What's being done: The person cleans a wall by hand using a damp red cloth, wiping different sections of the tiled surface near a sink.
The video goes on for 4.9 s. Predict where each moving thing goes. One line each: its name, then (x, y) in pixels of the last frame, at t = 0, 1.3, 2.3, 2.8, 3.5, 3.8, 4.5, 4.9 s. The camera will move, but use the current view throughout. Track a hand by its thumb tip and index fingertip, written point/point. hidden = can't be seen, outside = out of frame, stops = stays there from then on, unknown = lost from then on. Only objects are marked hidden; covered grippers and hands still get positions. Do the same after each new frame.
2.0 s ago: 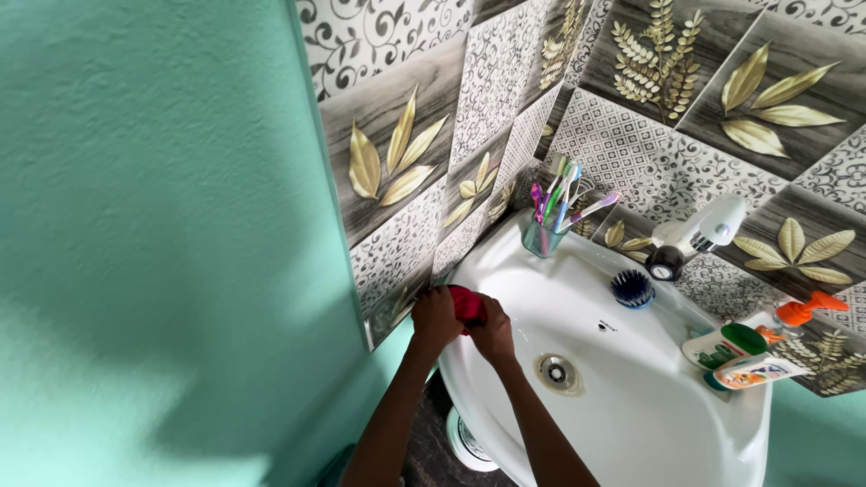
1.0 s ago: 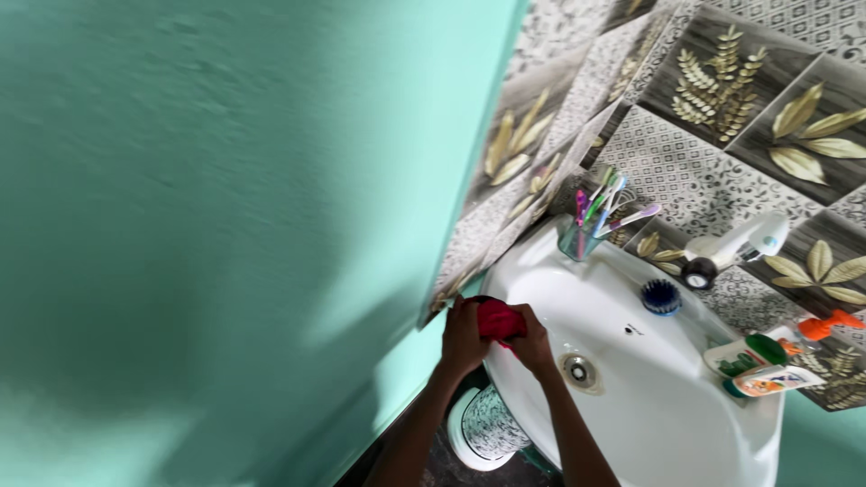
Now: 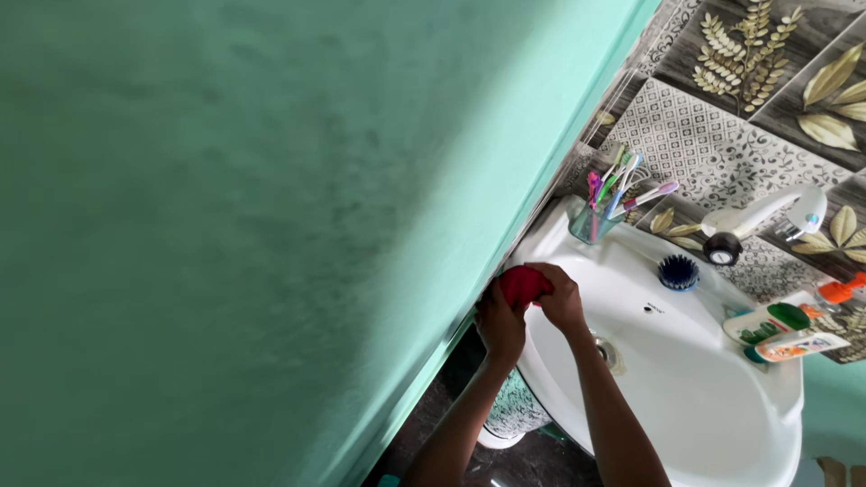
red cloth: (522, 287) (531, 347) (534, 319) (537, 345) (532, 313) (531, 329) (543, 360) (551, 380)
left hand: (525, 303)/(494, 277) (530, 369)/(505, 335) (528, 338)/(509, 304) (530, 366)/(510, 332) (521, 328)/(508, 295) (519, 348)/(504, 313) (538, 385)/(516, 353) (548, 405)/(523, 375)
right hand: (539, 296)/(533, 268) (543, 360)/(539, 326) (544, 331)/(539, 299) (548, 356)/(542, 324) (543, 326)/(538, 289) (542, 341)/(533, 308) (560, 373)/(542, 335) (567, 390)/(548, 353)

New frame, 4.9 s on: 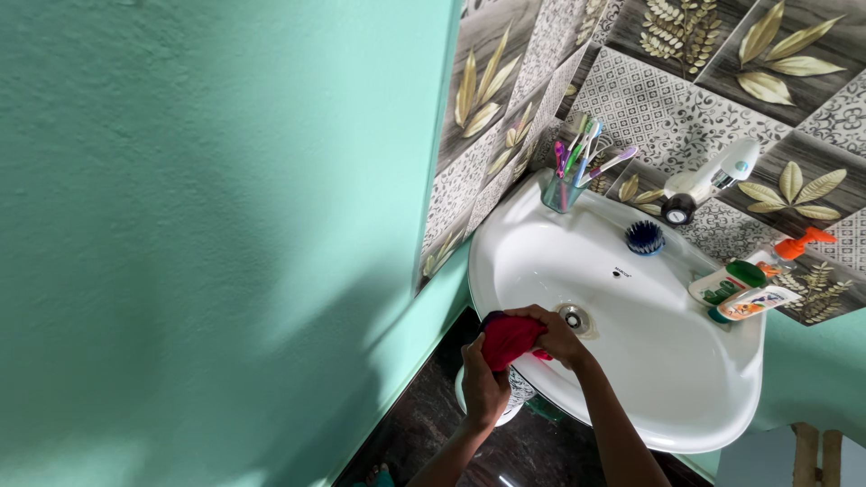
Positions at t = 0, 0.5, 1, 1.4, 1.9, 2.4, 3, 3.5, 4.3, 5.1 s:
red cloth: (510, 338) (491, 277) (497, 306) (508, 332) (515, 354) (523, 353) (494, 314) (519, 363) (561, 403) (558, 402)
left hand: (508, 361)/(482, 333) (484, 292)/(469, 265) (489, 326)/(468, 299) (504, 352)/(481, 328) (516, 378)/(487, 355) (532, 381)/(497, 328) (502, 332)/(470, 300) (537, 378)/(495, 348) (583, 424)/(536, 391) (586, 428)/(533, 386)
right hand: (527, 347)/(509, 314) (501, 291)/(502, 258) (509, 319)/(499, 286) (528, 341)/(508, 309) (541, 363)/(514, 328) (539, 360)/(518, 319) (506, 318)/(490, 290) (536, 355)/(512, 335) (581, 395)/(552, 376) (577, 393)/(546, 374)

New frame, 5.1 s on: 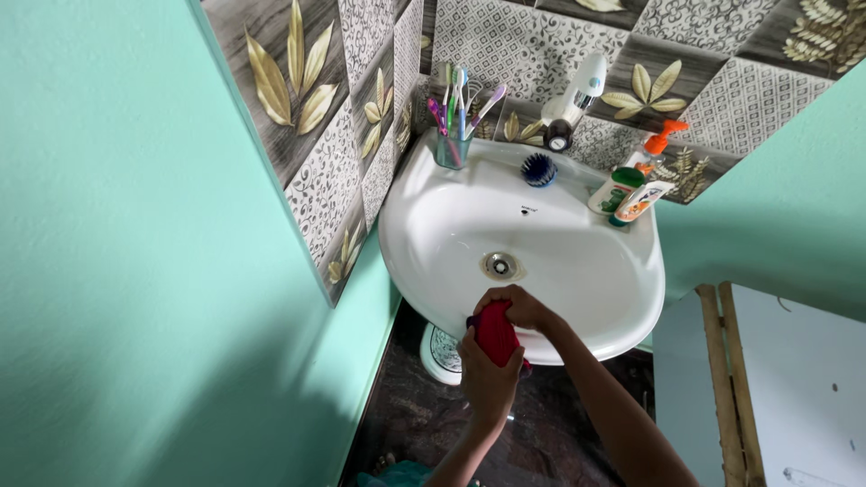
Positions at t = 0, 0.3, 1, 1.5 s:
red cloth: (495, 333) (504, 333) (534, 347) (619, 366)
left hand: (522, 347)/(469, 327) (531, 346)/(480, 330) (563, 358)/(510, 344) (643, 376)/(600, 347)
right hand: (511, 319)/(480, 311) (516, 319)/(487, 314) (549, 330)/(516, 326) (614, 335)/(602, 330)

